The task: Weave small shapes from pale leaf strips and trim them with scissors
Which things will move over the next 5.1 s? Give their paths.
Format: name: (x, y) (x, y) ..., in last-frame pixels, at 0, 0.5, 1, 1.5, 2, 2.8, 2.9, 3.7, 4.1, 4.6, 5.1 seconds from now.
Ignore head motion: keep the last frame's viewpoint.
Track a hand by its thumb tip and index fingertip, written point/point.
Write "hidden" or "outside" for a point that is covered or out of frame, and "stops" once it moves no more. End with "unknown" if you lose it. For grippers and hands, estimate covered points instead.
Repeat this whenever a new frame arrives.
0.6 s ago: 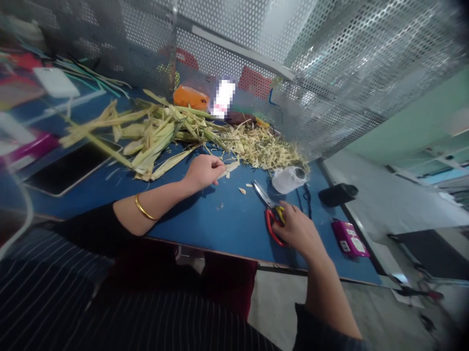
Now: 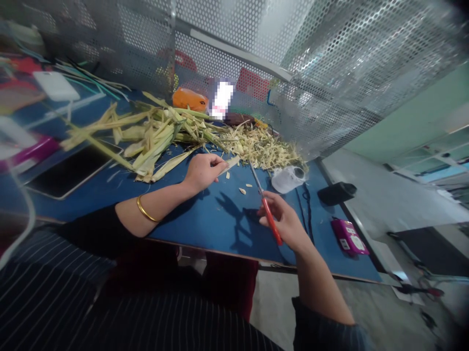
red and yellow handled scissors: (267, 207) (252, 204) (254, 207) (262, 216) (234, 209) (257, 191) (259, 192) (270, 197) stops
pale folded leaf strip: (230, 163) (231, 172) (230, 174) (219, 153) (213, 146) (225, 167) (227, 170) (231, 171) (232, 173) stops
left hand: (228, 163)/(225, 170) (230, 170)/(228, 177) (231, 174)/(227, 181) (221, 151)/(220, 155) (215, 144)/(214, 148) (226, 164)/(229, 165) (230, 169)/(231, 166) (234, 165)/(228, 169) (233, 171)/(229, 176) stops
right hand: (256, 219)/(261, 195) (243, 210)/(246, 194) (249, 211)/(250, 198) (262, 220)/(257, 210) (235, 213)/(229, 203) (259, 193)/(262, 187) (254, 188)/(255, 182) (231, 172)/(233, 178) stops

